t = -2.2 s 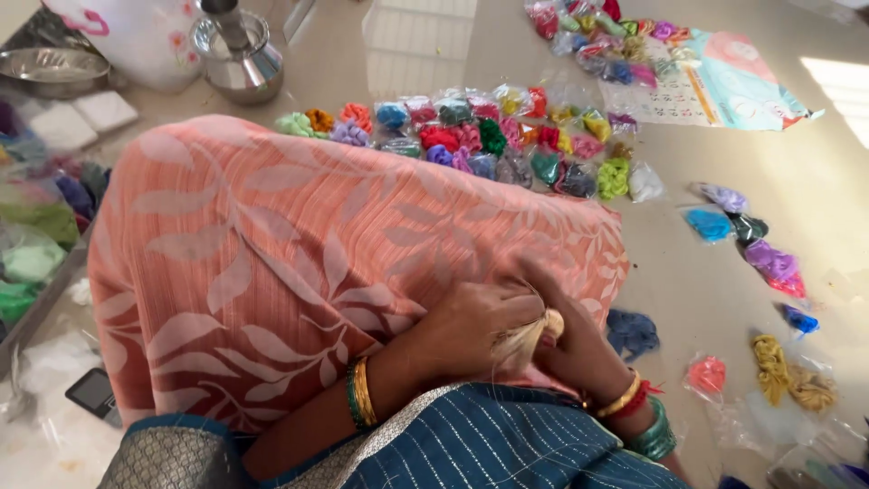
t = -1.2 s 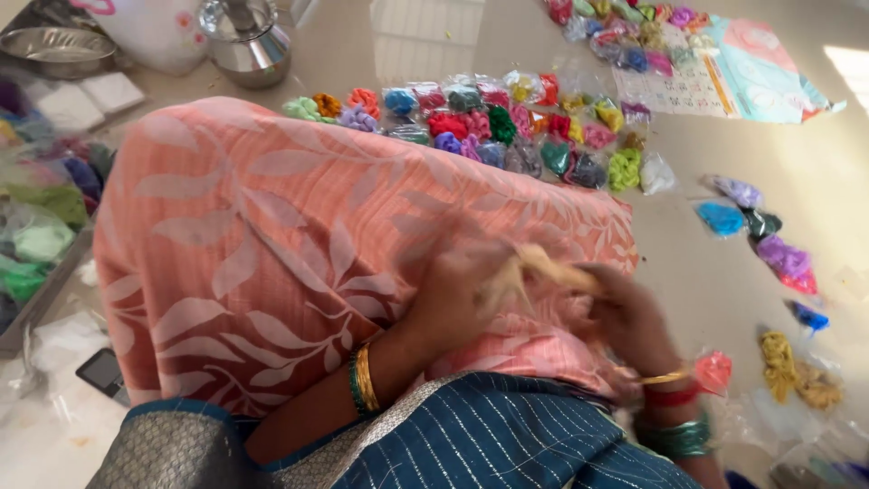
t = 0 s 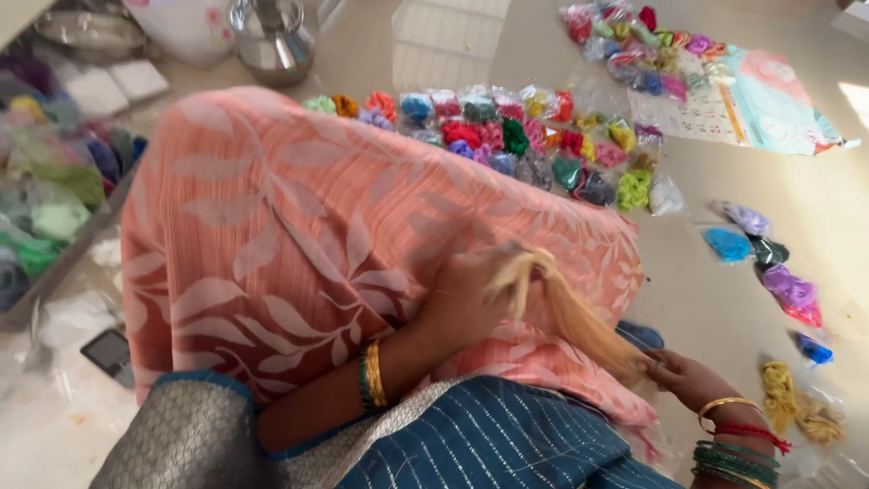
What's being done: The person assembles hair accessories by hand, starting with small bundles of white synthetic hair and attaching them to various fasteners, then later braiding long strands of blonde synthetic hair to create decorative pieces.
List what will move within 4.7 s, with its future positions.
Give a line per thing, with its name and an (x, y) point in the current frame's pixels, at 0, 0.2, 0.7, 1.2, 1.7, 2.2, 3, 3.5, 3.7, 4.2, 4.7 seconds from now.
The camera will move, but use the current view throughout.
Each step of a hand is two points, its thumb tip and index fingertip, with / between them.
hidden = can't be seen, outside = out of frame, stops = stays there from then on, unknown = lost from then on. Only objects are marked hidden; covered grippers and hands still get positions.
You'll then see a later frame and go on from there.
knotted blonde synthetic hair bundle: (563, 299) (548, 285) (559, 266) (564, 305) (565, 275) (581, 324) (576, 313) (560, 266) (541, 281) (552, 273) (544, 294)
left hand: (520, 276)/(531, 256) (531, 283)/(539, 273) (508, 257)/(520, 246) (542, 300)/(553, 295) (501, 254)/(514, 241) (566, 334)/(572, 329) (553, 321)/(564, 307) (501, 248)/(506, 232) (524, 273)/(525, 257) (521, 275)/(536, 263) (520, 264)/(525, 263)
right hand: (645, 366)/(646, 356) (633, 335)/(626, 298) (635, 334)/(623, 305) (594, 345)/(623, 259) (669, 345)/(669, 324) (565, 355)/(581, 262) (578, 347)/(607, 258) (664, 355)/(670, 332) (655, 365)/(666, 326) (605, 302)/(602, 262) (641, 343)/(653, 301)

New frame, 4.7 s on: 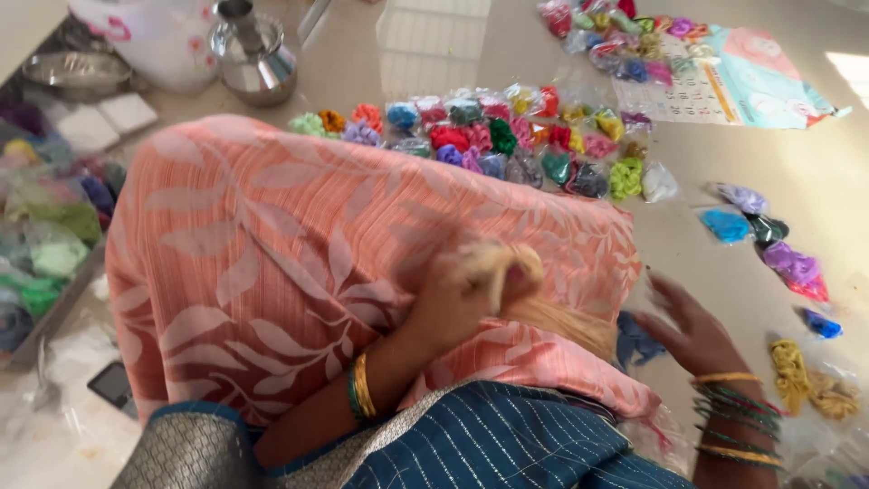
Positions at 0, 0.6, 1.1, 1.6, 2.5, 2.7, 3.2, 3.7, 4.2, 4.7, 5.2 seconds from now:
knotted blonde synthetic hair bundle: (530, 292) (554, 280) (553, 298) (557, 284) (563, 288) (526, 284) (543, 263) (546, 298) (544, 264) (568, 317) (527, 275)
left hand: (504, 265)/(509, 263) (498, 262)/(507, 255) (537, 307)/(547, 296) (486, 255)/(497, 245) (495, 273)/(506, 254) (500, 271)/(503, 260) (500, 269)/(508, 270) (519, 290)/(518, 290) (483, 262)/(498, 252) (543, 311)/(551, 313) (474, 250)/(487, 243)
right hand: (640, 331)/(649, 288) (648, 342)/(650, 325) (562, 340)/(571, 239) (680, 368)/(681, 344) (661, 353)/(660, 333) (636, 356)/(642, 311) (621, 320)/(601, 287) (602, 335)/(610, 265) (666, 330)/(646, 302) (555, 344)/(576, 248) (658, 360)/(664, 342)

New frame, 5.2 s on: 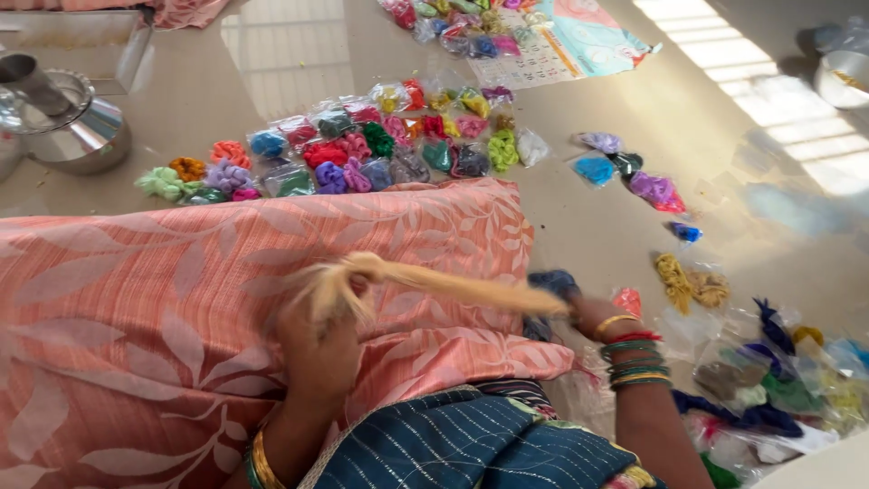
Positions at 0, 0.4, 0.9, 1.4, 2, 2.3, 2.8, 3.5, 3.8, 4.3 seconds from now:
knotted blonde synthetic hair bundle: (421, 278) (446, 314) (442, 265) (438, 321) (400, 299) (431, 308) (373, 296) (455, 265) (354, 288) (431, 288)
left hand: (339, 285)/(352, 272) (430, 335)/(429, 309) (350, 280)/(351, 267) (427, 340)/(428, 330) (375, 294)/(376, 283) (414, 334)/(423, 321) (342, 274)/(336, 263) (351, 290)/(349, 270) (328, 273)/(326, 256) (399, 318)/(406, 308)
right hand: (566, 311)/(566, 293) (453, 336)/(441, 240) (576, 292)/(567, 274) (440, 342)/(417, 281) (547, 309)/(549, 254) (450, 339)/(434, 276) (590, 300)/(588, 280) (574, 291)/(560, 275) (572, 314)/(574, 294) (473, 311)/(455, 292)

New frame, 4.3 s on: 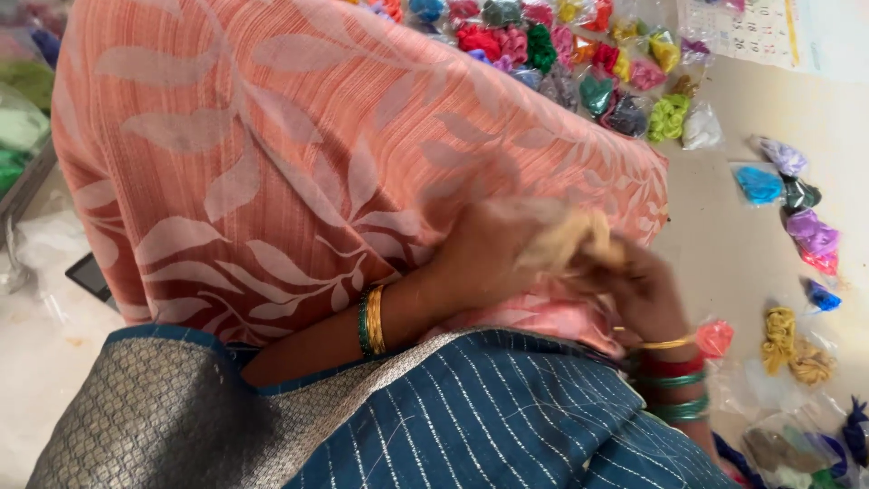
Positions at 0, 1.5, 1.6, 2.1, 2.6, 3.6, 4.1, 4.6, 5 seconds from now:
knotted blonde synthetic hair bundle: (587, 234) (559, 198) (572, 238) (602, 208) (590, 245) (590, 245) (580, 203) (593, 258) (585, 217)
left hand: (568, 250)/(577, 243) (554, 201)/(547, 176) (568, 243)/(569, 218) (551, 205)/(552, 195) (576, 260)/(579, 238) (574, 243)/(583, 220) (538, 192)/(548, 177) (564, 276)/(581, 229) (551, 222)/(566, 198)
right hand: (599, 274)/(588, 247) (671, 325)/(680, 302) (653, 301)/(672, 248) (674, 279)/(661, 262) (638, 301)/(659, 212) (641, 297)/(669, 222) (665, 286)/(656, 265) (610, 311)/(653, 204) (659, 280)/(646, 260)

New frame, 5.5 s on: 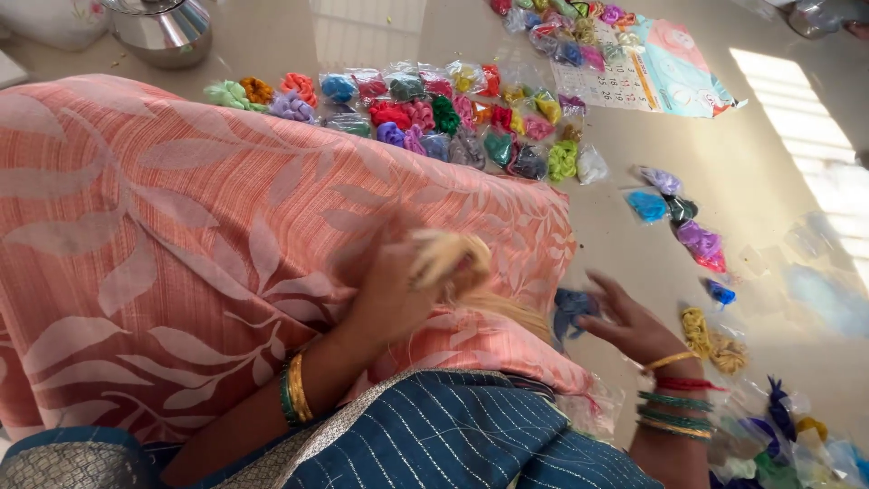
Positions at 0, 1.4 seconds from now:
right hand: (580, 327)/(587, 278) (556, 294)/(543, 279)

